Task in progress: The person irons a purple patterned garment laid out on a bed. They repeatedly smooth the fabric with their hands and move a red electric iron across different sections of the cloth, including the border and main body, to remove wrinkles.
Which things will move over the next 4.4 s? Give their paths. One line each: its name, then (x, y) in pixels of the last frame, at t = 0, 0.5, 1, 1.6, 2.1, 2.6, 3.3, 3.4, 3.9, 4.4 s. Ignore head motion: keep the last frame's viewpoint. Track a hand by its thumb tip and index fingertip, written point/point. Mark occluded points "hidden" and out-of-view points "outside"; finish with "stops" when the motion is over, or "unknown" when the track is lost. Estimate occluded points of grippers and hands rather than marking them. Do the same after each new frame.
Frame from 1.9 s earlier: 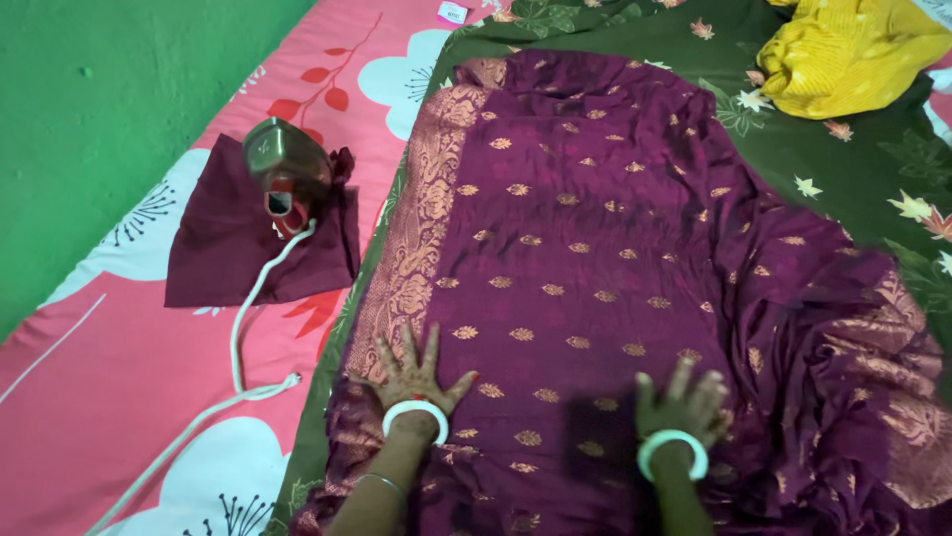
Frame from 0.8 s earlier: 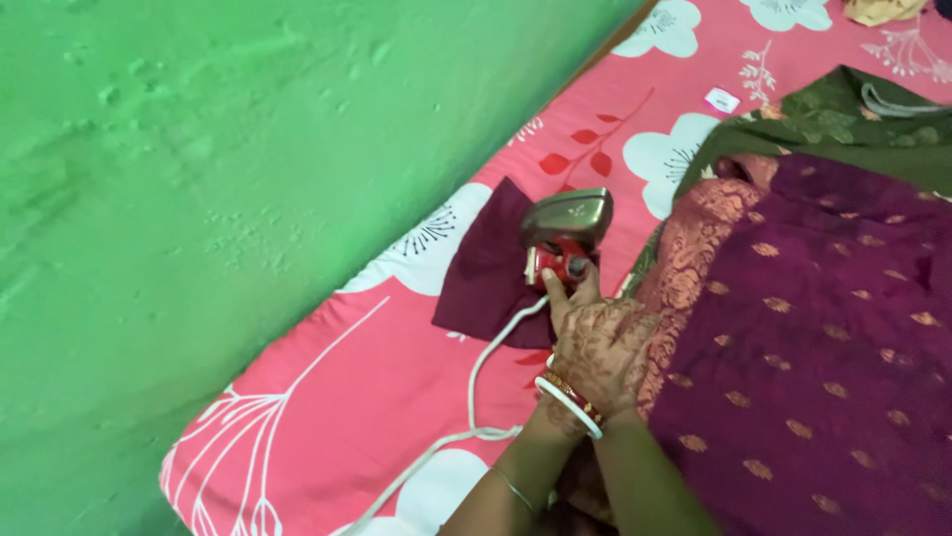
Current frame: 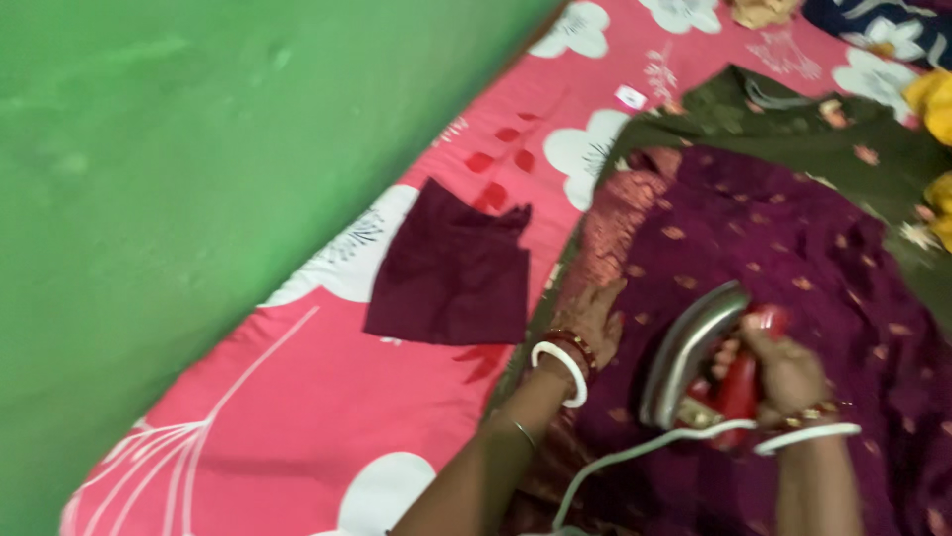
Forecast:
red electric iron: (711, 369) (661, 396) (630, 353) (625, 274) (596, 396) (588, 274) (669, 328) (688, 352) (714, 364) (763, 466)
left hand: (621, 320)/(618, 281) (580, 352)/(571, 309) (552, 336)/(554, 302) (540, 341)/(547, 296) (531, 324)/(531, 288) (514, 312)/(522, 289) (580, 319)/(571, 275) (581, 320)/(574, 277) (647, 376)/(630, 298) (652, 385)/(638, 302)
right hand: (748, 317)/(733, 335) (679, 346)/(668, 372) (643, 300)/(635, 328) (646, 217)/(636, 241) (605, 349)/(595, 368) (599, 220)/(590, 244) (684, 278)/(673, 300) (711, 303)/(697, 324) (737, 314)/(724, 341) (785, 415)/(778, 432)

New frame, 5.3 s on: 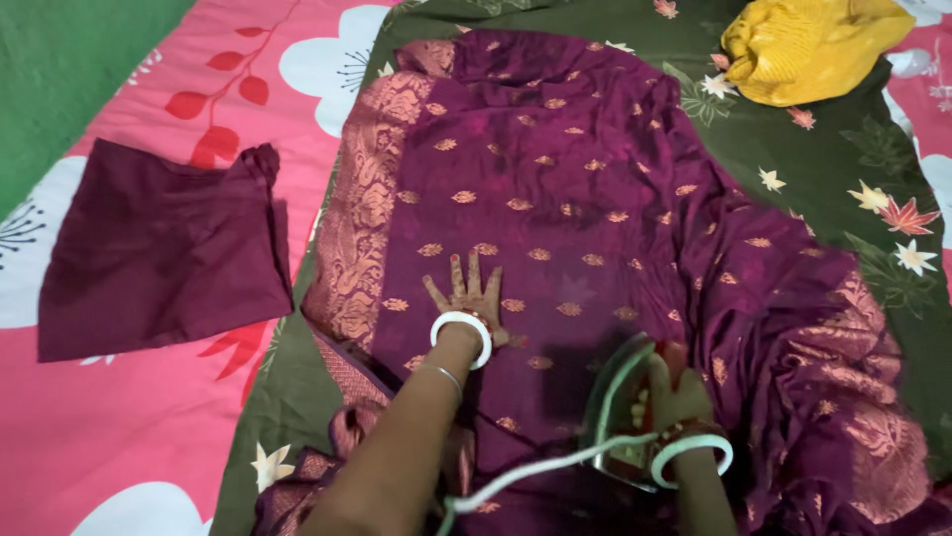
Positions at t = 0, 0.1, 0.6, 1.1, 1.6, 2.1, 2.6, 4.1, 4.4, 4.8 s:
red electric iron: (637, 414) (636, 391) (667, 310) (684, 364) (628, 417) (620, 260) (629, 358) (568, 352) (547, 256) (526, 375)
left hand: (532, 345)/(497, 266) (542, 359)/(519, 274) (554, 384)/(527, 283) (547, 382)/(518, 279) (533, 340)/(482, 266) (524, 350)/(474, 265) (523, 356)/(479, 266) (483, 369)/(464, 267) (477, 369)/(466, 273) (436, 364)/(414, 268)
right hand: (653, 359)/(660, 384) (657, 335)/(654, 361) (692, 246)/(684, 273) (714, 301)/(703, 326) (636, 362)/(634, 388) (632, 198)/(629, 226) (655, 303)/(644, 331) (577, 296)/(573, 329) (545, 193)/(546, 219) (530, 325)/(528, 353)

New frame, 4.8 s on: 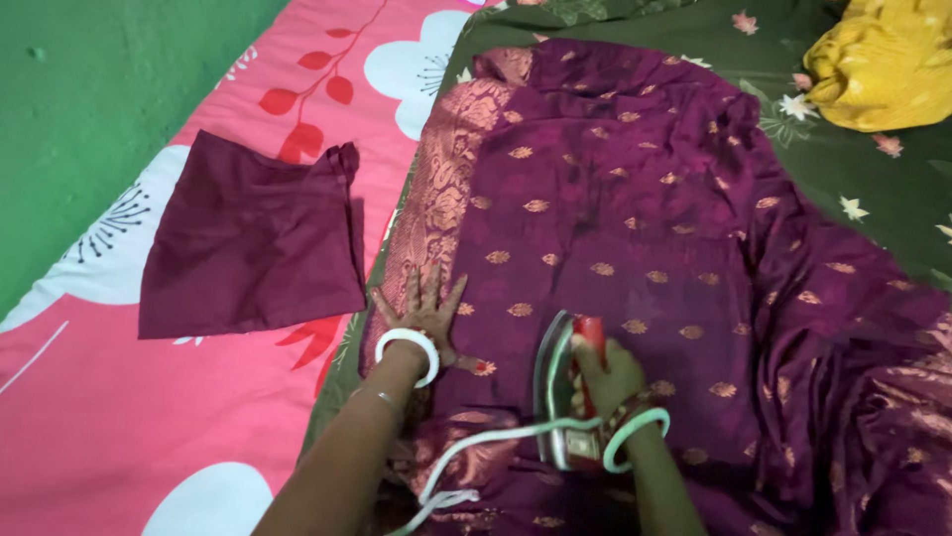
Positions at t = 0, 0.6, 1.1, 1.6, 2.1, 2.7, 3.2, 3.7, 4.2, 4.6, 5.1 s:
red electric iron: (574, 392) (572, 298) (553, 328) (528, 300) (510, 236) (476, 341) (454, 214) (426, 378) (658, 426) (682, 283) (588, 385)
left hand: (482, 375)/(461, 276) (481, 368)/(466, 279) (431, 308)/(409, 259) (414, 294)/(407, 257) (409, 299)/(407, 267) (399, 298)/(399, 263) (382, 277)/(395, 273) (350, 223)/(359, 217) (523, 316)/(497, 274) (516, 325)/(494, 278) (462, 293)/(448, 252)
right hand: (580, 340)/(577, 369) (577, 235)/(587, 266) (566, 269)/(564, 301) (528, 239)/(531, 275) (516, 170)/(514, 205) (478, 299)/(477, 322) (445, 153)/(446, 185) (429, 326)/(428, 349) (693, 369)/(680, 394) (710, 220)/(704, 248) (604, 336)/(594, 368)

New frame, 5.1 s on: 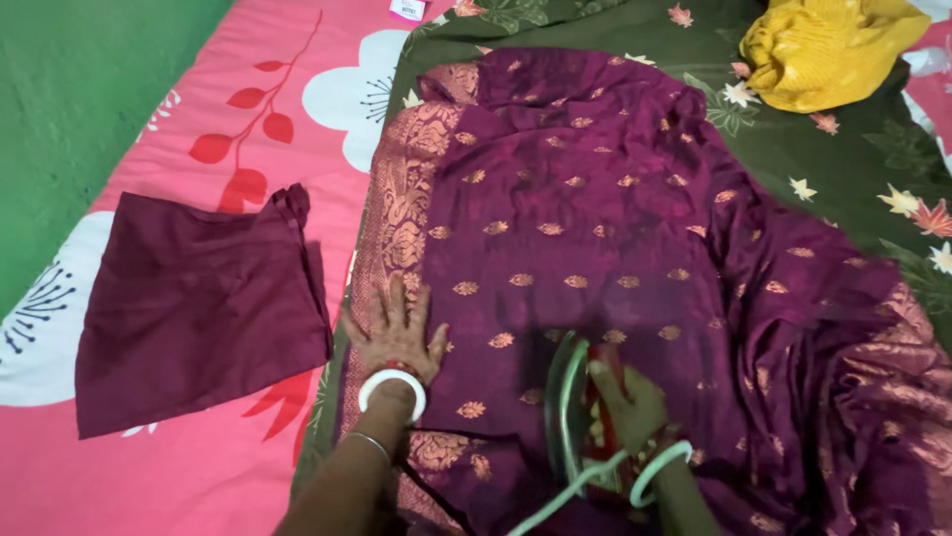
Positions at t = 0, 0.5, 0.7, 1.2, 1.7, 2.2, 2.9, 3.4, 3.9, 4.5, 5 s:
red electric iron: (588, 415) (565, 312) (543, 408) (493, 250) (480, 411) (445, 248) (324, 291) (265, 266) (227, 231) stops
purple patterned saree: (617, 295) (617, 295) (617, 295) (617, 295) (617, 295) (617, 295) (617, 295) (617, 295) (617, 295) (617, 332) (630, 370)
left hand: (443, 327)/(424, 283) (423, 327)/(410, 291) (423, 324)/(413, 293) (418, 321)/(405, 280) (383, 316)/(371, 280) (377, 319)/(363, 279) (432, 303)/(418, 234) (447, 364)/(434, 296) (458, 393)/(420, 332) (404, 367)/(379, 357) (392, 473)/(373, 437)
right hand: (598, 360)/(591, 392) (573, 252)/(571, 283) (549, 361)/(544, 389) (483, 189)/(484, 218) (486, 379)/(483, 396) (442, 178)/(441, 209) (416, 274)/(377, 266) (276, 328)/(283, 297) (505, 368)/(537, 326) (735, 378)/(747, 356) (778, 476)/(781, 473)

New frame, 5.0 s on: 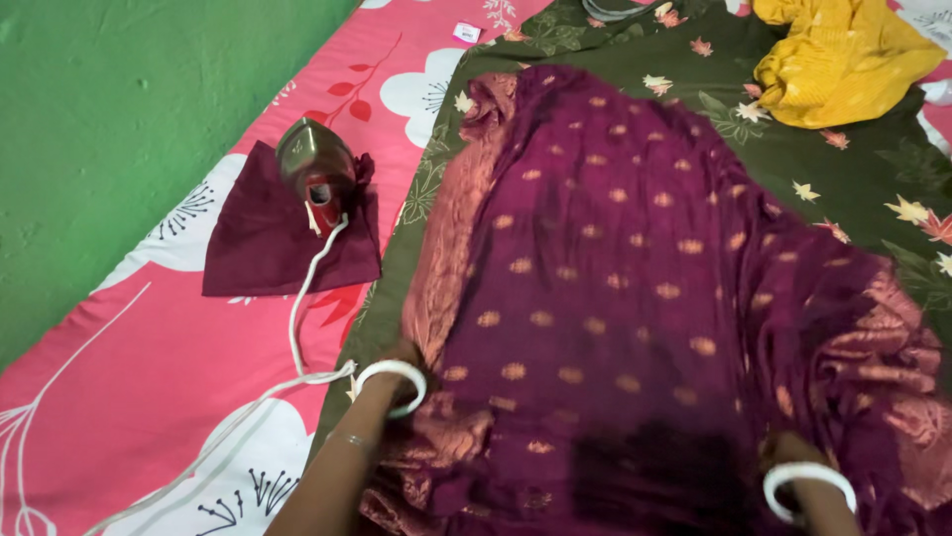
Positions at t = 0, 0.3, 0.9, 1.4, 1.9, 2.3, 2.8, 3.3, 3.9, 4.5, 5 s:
purple patterned saree: (625, 328) (627, 322) (625, 332) (619, 318) (631, 305) (632, 285) (632, 279) (639, 277) (638, 280) (643, 283) (635, 311)
left hand: (421, 380)/(409, 354) (424, 320)/(397, 302) (423, 380)/(416, 382) (521, 292)/(508, 264) (531, 335)/(507, 290) (635, 296)/(629, 262) (630, 301)/(614, 255) (630, 305)/(615, 257) (629, 298)/(614, 253) (629, 299)/(614, 254) (644, 373)/(637, 329)
right hand: (758, 439)/(763, 439) (709, 376)/(728, 377) (745, 458)/(741, 425) (523, 330)/(539, 287) (720, 338)/(752, 321) (683, 263)/(688, 246) (716, 240)/(738, 223) (666, 304)/(691, 278) (717, 324)/(754, 309) (722, 320)/(761, 307) (732, 328)/(770, 314)

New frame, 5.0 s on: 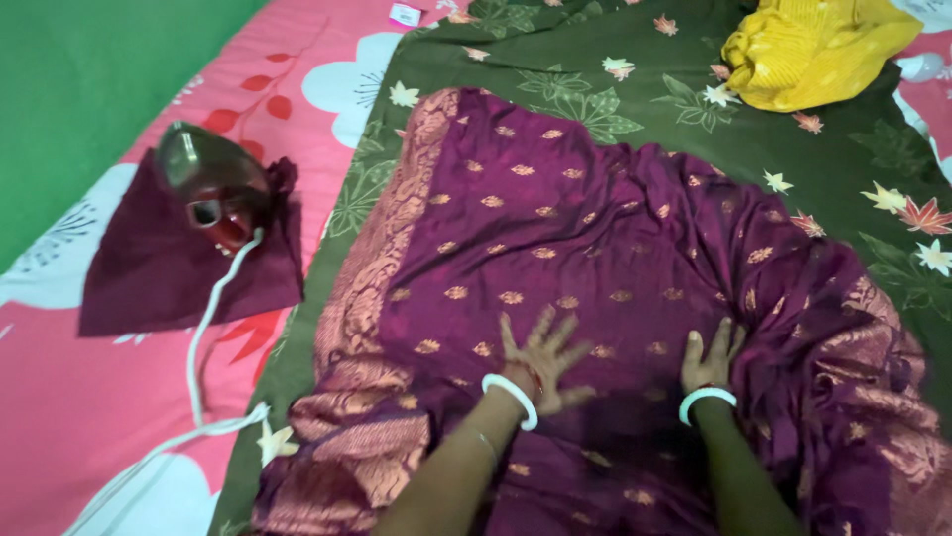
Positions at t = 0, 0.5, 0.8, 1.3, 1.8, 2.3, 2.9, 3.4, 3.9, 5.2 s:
purple patterned saree: (588, 320) (585, 327) (582, 329) (590, 330) (580, 336) (573, 315) (542, 285) (528, 304) (581, 332) (583, 324)
left hand: (594, 396)/(588, 343) (535, 462)/(547, 429) (470, 401)/(443, 391) (415, 425)/(407, 395) (394, 385)/(384, 349) (347, 351)/(322, 321) (367, 358)/(376, 350) (346, 405)/(354, 359) (356, 471)/(402, 396) (469, 341)/(454, 304)
right hand: (693, 332)/(734, 315) (695, 382)/(735, 374) (637, 398)/(695, 377) (617, 442)/(697, 395) (566, 400)/(611, 362) (463, 289)/(473, 262) (415, 197)/(415, 190) (407, 229)/(405, 213) (654, 473)/(630, 422) (492, 345)/(510, 306)

